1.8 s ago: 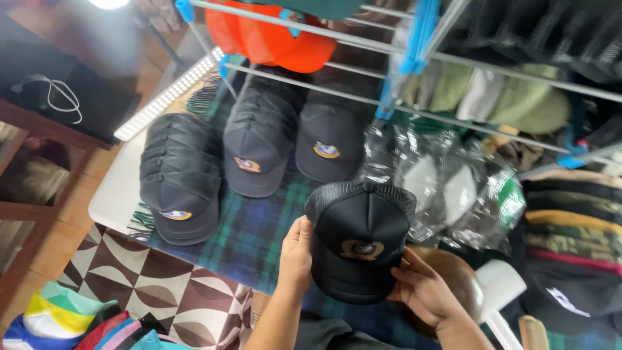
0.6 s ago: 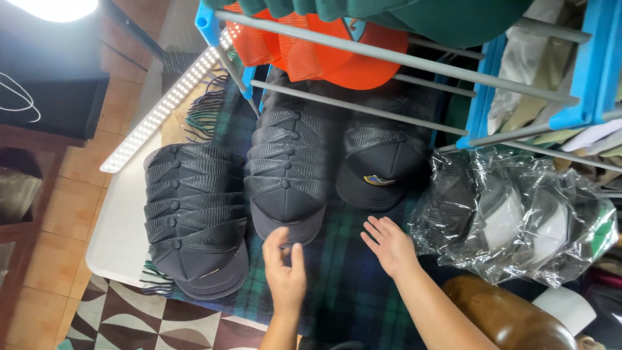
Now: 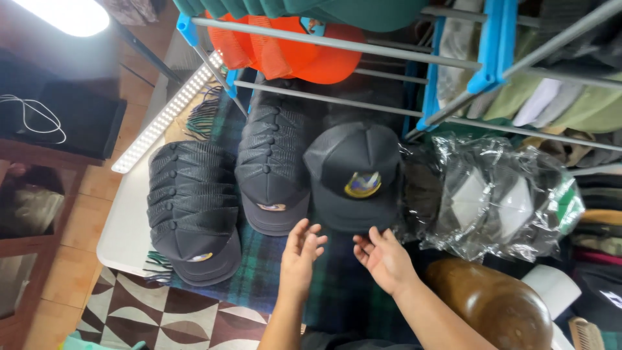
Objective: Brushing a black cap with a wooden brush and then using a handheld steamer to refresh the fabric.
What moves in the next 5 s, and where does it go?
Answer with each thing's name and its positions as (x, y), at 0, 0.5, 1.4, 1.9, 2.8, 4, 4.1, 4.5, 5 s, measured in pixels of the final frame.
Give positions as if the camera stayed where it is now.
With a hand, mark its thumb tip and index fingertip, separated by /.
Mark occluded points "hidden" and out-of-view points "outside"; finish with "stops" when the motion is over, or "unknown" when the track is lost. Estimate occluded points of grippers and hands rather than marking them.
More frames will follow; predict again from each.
black mesh cap with yellow and blue emblem: (356, 176) outside (483, 326) (486, 323) (486, 323) (486, 323) (486, 323) (486, 323) (495, 331)
bundle of plastic-wrapped caps: (489, 199) (489, 199) (489, 199) (489, 199) (479, 195) stops
wooden brush: (587, 336) (587, 336) (587, 336) (587, 336) (587, 336) (587, 336) (587, 336) (575, 348) outside
left hand: (311, 237)/(306, 221) (453, 340)/(451, 307) (438, 344)/(429, 346) (407, 242)/(383, 225) (422, 188)/(413, 158) (472, 319)/(460, 292) outside/(485, 321) outside/(539, 320) outside/(541, 320)
right hand: (371, 229)/(376, 232) (469, 319)/(449, 296) (517, 272)/(505, 264) (579, 282)/(572, 266) (535, 210)/(583, 194) outside outside/(579, 349) outside outside

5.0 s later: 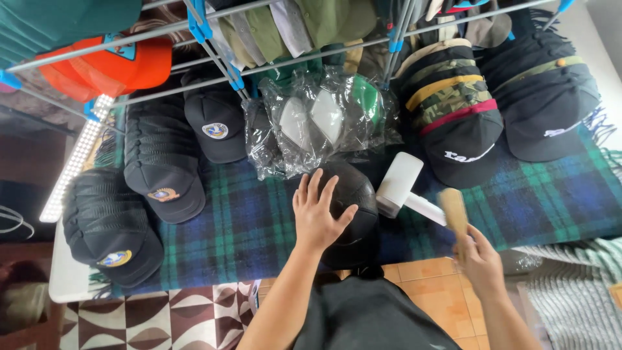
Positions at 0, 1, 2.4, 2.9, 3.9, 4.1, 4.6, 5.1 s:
black mesh cap with yellow and blue emblem: (344, 212) (342, 214) (354, 187) (342, 200) (279, 214) (279, 214) (281, 215) (271, 211)
wooden brush: (456, 220) (382, 186) (402, 234) (348, 171) (279, 203) (298, 198) (312, 167) (280, 193)
left hand: (354, 206)/(335, 178) (351, 207)/(332, 177) (350, 196)/(337, 172) (352, 216)/(302, 182) (290, 219)/(278, 194) (301, 220)/(290, 192) (304, 182)/(312, 163) (275, 208)/(278, 189)
right hand: (462, 236)/(462, 226) (380, 206)/(389, 192) (426, 248)/(413, 233) (366, 180)/(371, 185) (305, 249)/(295, 206) (351, 188)/(345, 175) (358, 189)/(347, 178) (360, 189)/(346, 178)

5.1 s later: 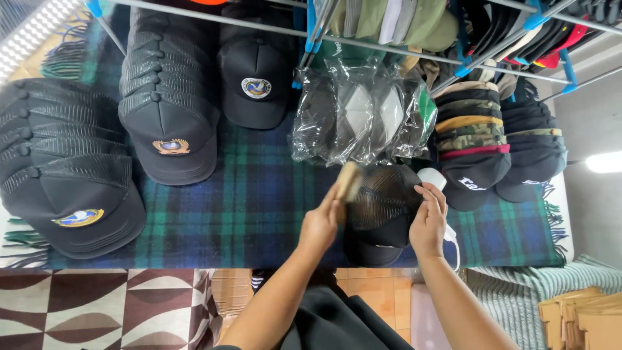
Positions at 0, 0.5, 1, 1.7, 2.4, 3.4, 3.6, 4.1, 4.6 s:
black mesh cap with yellow and blue emblem: (381, 214) (384, 214) (410, 223) (433, 239) (405, 251) (380, 235) (382, 245) (408, 246) (416, 256)
wooden brush: (345, 189) (370, 199) (378, 191) (356, 233) (339, 250) (371, 211) (384, 217) (352, 255) (338, 200)
left hand: (336, 203)/(339, 183) (360, 221)/(361, 199) (372, 211)/(373, 194) (364, 252)/(348, 233) (348, 264)/(331, 246) (362, 239)/(365, 219) (388, 244)/(383, 232) (369, 277)/(344, 261) (343, 214)/(332, 199)
right hand: (426, 204)/(415, 189) (426, 204)/(416, 189) (423, 208)/(424, 188) (405, 231)/(426, 192) (383, 204)/(370, 181) (407, 186)/(396, 170) (410, 186)/(398, 172) (410, 181)/(401, 172) (390, 201)/(378, 182)

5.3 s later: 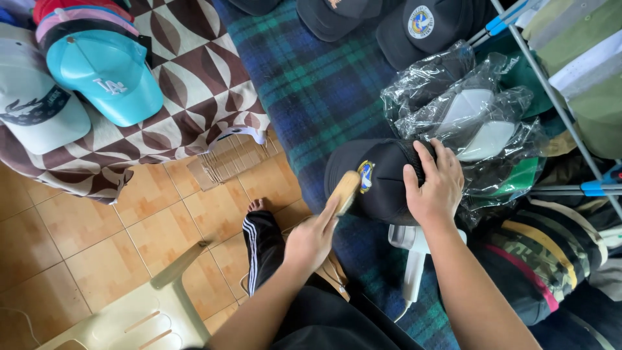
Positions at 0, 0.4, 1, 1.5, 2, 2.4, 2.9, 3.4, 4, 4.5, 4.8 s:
wooden brush: (341, 198) (343, 144) (358, 230) (332, 194) (345, 136) (349, 211) (341, 216) (297, 200) (334, 111) (342, 114) (338, 131)
left hand: (332, 221)/(336, 194) (340, 160)/(342, 141) (357, 257)/(351, 232) (331, 215)/(327, 193) (338, 151)/(341, 134) (352, 236)/(342, 212) (330, 217)/(307, 235) (286, 219)/(282, 205) (322, 127)/(322, 117) (322, 123)/(327, 111) (318, 144)/(328, 128)
right hand: (407, 168)/(417, 143) (409, 168)/(420, 145) (412, 168)/(418, 146) (407, 171)/(418, 148) (410, 169)/(419, 146) (412, 169)/(419, 147) (429, 177)/(430, 159) (394, 292)/(389, 280) (339, 214)/(337, 218) (363, 247)/(357, 244) (396, 262)/(421, 267)

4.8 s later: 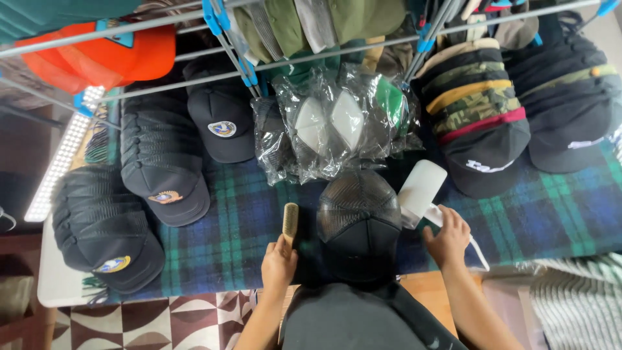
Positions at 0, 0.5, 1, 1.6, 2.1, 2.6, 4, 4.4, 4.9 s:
wooden brush: (289, 227) (301, 231) stops
white handheld steamer: (422, 197) (452, 200) (439, 191) (409, 171) (339, 169) (270, 191) (432, 169) (437, 180) (424, 174)
left hand: (294, 252)/(283, 234) (311, 255)/(296, 242) (325, 244)/(316, 231) (329, 249)/(316, 232) (325, 259)/(315, 234) (323, 264)/(316, 234) (356, 255)/(318, 226) (360, 254)/(322, 228) (363, 251)/(323, 230)
right hand: (428, 228)/(440, 206) (457, 239)/(454, 236) (449, 226)/(459, 239) (437, 207)/(448, 209) (368, 189)/(372, 174) (292, 208)/(293, 183) (453, 197)/(447, 179) (453, 212)/(448, 196) (447, 215)/(450, 186)

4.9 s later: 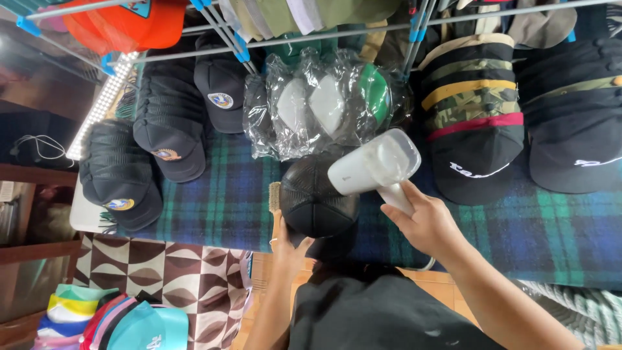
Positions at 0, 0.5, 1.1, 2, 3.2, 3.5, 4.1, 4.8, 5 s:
black mesh cap with yellow and blue emblem: (319, 204) (317, 205) (324, 206) (328, 209) (329, 203) (333, 206) (332, 203) (326, 200) (327, 200)
white handheld steamer: (376, 167) (385, 203) (365, 239) (358, 254) (268, 216) (234, 224) (320, 273) (400, 244) (392, 253)
left hand: (313, 232)/(284, 207) (311, 237)/(286, 213) (289, 231)/(289, 225) (296, 242)/(297, 240) (297, 247)/(289, 224) (299, 247)/(293, 228) (292, 240)/(293, 227) (336, 246)/(340, 260) (343, 245)/(348, 255)
right hand: (384, 210)/(399, 183) (388, 244)/(398, 233) (342, 277)/(357, 277) (334, 286)/(337, 289) (288, 244)/(286, 210) (259, 242)/(251, 212) (332, 306)/(342, 285) (389, 276)/(386, 278) (386, 287)/(381, 289)

